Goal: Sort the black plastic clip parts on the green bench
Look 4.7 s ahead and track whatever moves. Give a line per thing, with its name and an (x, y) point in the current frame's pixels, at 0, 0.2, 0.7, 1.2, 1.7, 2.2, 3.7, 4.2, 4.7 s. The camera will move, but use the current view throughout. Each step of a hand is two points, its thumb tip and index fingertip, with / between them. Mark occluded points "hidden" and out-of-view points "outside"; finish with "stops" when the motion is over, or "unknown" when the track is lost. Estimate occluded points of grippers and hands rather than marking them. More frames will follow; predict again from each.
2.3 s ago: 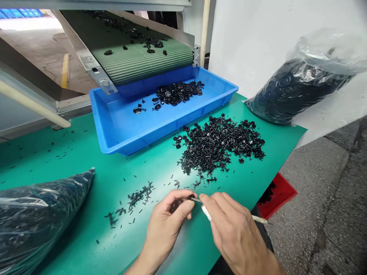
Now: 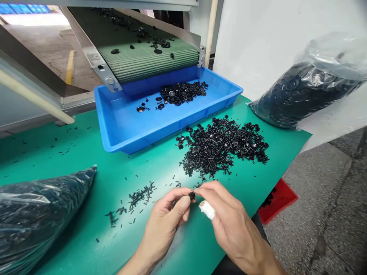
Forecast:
white-handled trimming knife: (232, 199) (230, 208) (230, 210) (197, 199) (207, 198) (217, 203) (235, 202) (242, 209) (224, 207)
handful of black plastic clips: (174, 204) (174, 203) (176, 206) (177, 207) (183, 210) (185, 217) hidden hidden hidden
round black plastic clip: (192, 196) (191, 195) (194, 198) (193, 198) (197, 204) hidden hidden hidden hidden
left hand: (189, 196)/(192, 192) (189, 195)/(193, 193) (191, 196)/(195, 194) (194, 199)/(197, 196) (198, 206)/(194, 194) (205, 221)/(195, 205) (195, 202)/(200, 203) unknown
right hand: (217, 207)/(193, 194) (217, 205)/(200, 195) (213, 206)/(198, 195) (213, 205)/(207, 215) (210, 202)/(197, 209) (217, 206)/(205, 208) (216, 193)/(209, 195) (211, 199)/(210, 205) (203, 204)/(197, 211)

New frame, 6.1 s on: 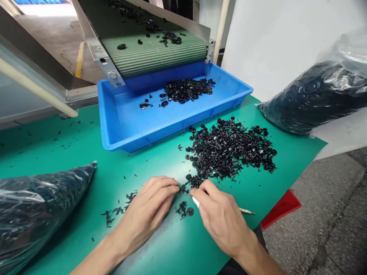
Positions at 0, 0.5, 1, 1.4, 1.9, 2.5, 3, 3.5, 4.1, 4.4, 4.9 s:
white-handled trimming knife: (224, 203) (225, 212) (227, 221) (229, 231) (227, 238) (228, 242) (207, 206) (227, 202) (226, 214) (225, 222) (227, 216)
round black plastic clip: (190, 212) (185, 219) (188, 217) (194, 216) (192, 219) (192, 220) (190, 215) hidden hidden hidden hidden
left hand: (171, 199)/(182, 192) (186, 230)/(190, 220) (186, 225)/(189, 219) (195, 222)/(195, 216) (196, 222)/(191, 221) (195, 221)/(193, 225) (194, 218)/(195, 216) (179, 208)/(188, 214) (186, 210)/(190, 201) (188, 213)/(191, 204) (191, 213)/(197, 206)
right hand: (200, 199)/(190, 201) (215, 211)/(197, 199) (221, 213)/(201, 200) (223, 232)/(204, 223) (212, 231)/(196, 217) (208, 232)/(198, 225) (220, 219)/(211, 224) (201, 191)/(192, 189) (213, 220)/(190, 203) (211, 219)/(195, 210) (208, 215)/(196, 214)

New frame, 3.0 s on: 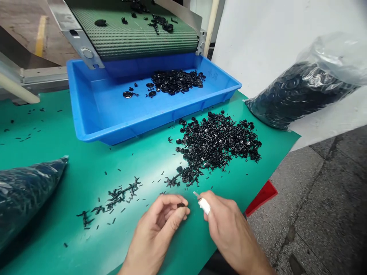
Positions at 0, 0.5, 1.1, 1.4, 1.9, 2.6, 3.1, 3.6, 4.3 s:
white-handled trimming knife: (198, 196) (218, 191) (217, 202) (217, 208) (218, 203) (217, 202) (223, 198) (213, 194) (197, 189)
left hand: (185, 208)/(186, 206) (170, 199)/(179, 205) (177, 200)/(181, 192) (179, 204)/(182, 196) (183, 203)/(188, 197) (180, 199)/(185, 195) (174, 201)/(178, 199) (169, 194)/(179, 189) (174, 195)/(182, 191)
right hand: (211, 208)/(202, 213) (192, 182)/(183, 181) (205, 207)/(181, 194) (203, 207)/(187, 201) (200, 204)/(187, 205) (207, 196)/(197, 203) (203, 191)/(191, 184) (213, 191)/(194, 176) (201, 192)/(186, 191)

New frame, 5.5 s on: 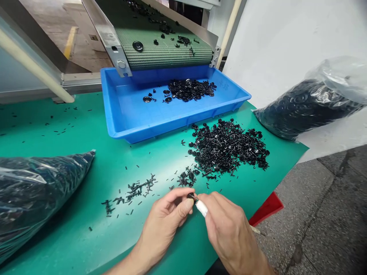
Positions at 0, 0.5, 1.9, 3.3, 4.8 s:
white-handled trimming knife: (228, 216) (201, 189) (202, 194) (226, 214) (222, 186)
left hand: (192, 199)/(194, 192) (188, 196)/(192, 188) (187, 191)/(192, 192) (190, 195)/(191, 188) (184, 193)/(184, 211)
right hand: (208, 204)/(198, 207) (213, 194)/(207, 202) (215, 201)/(199, 195) (212, 205)/(195, 195) (199, 179)/(191, 178)

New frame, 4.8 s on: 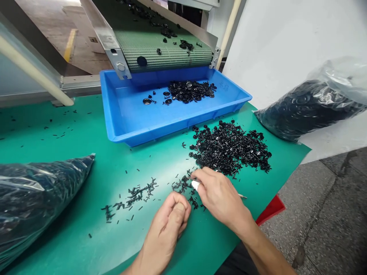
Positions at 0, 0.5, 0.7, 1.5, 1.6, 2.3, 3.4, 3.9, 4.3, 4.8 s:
white-handled trimming knife: (224, 189) (212, 189) (208, 198) (229, 221) (230, 223) (224, 193) (209, 198) (210, 194) (231, 221) (223, 229)
round black plastic clip: hidden (196, 192) (192, 198) (191, 200) (190, 201) hidden hidden hidden hidden hidden
left hand: (185, 198)/(186, 217) (190, 197)/(194, 197) (193, 202)/(194, 199) (195, 202)/(195, 195) (195, 203)/(195, 197) (187, 200)/(191, 203) (188, 200)/(194, 198) (193, 200)/(198, 191) (190, 197)/(193, 194) (191, 199)/(190, 189)
right hand: (201, 182)/(192, 182) (208, 196)/(198, 194) (205, 203)/(193, 200) (210, 210)/(196, 199) (210, 213)/(196, 207) (203, 184)/(191, 181) (199, 206)/(195, 209) (207, 198)/(192, 198) (217, 213)/(200, 199) (205, 210)/(194, 199)

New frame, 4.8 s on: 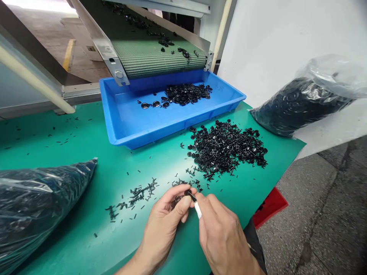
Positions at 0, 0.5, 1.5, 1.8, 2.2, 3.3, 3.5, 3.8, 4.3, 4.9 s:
white-handled trimming knife: (221, 222) (230, 227) (245, 199) (229, 196) (213, 193) (231, 217) (232, 220) (234, 226) (247, 202) (234, 185)
round black plastic clip: (188, 194) (193, 200) hidden hidden hidden hidden hidden hidden hidden hidden
round black plastic clip: hidden hidden hidden hidden (200, 200) (196, 201) (197, 202) (196, 204) (189, 199) hidden
left hand: (190, 195)/(189, 187) (194, 200)/(194, 196) (192, 194)/(197, 202) (183, 190)/(192, 208) (196, 199)/(200, 200) (194, 200)/(200, 196) (197, 202)/(202, 196) (198, 208)/(205, 200) (193, 199)/(197, 201) (188, 194)/(191, 214)
right hand: (204, 205)/(193, 196) (211, 209)/(198, 214) (220, 181)/(210, 173) (220, 176)/(211, 173) (201, 204)/(198, 204) (216, 210)/(201, 202) (213, 211)/(200, 205) (214, 214)/(201, 215) (227, 185)/(217, 186) (214, 175)/(203, 168)

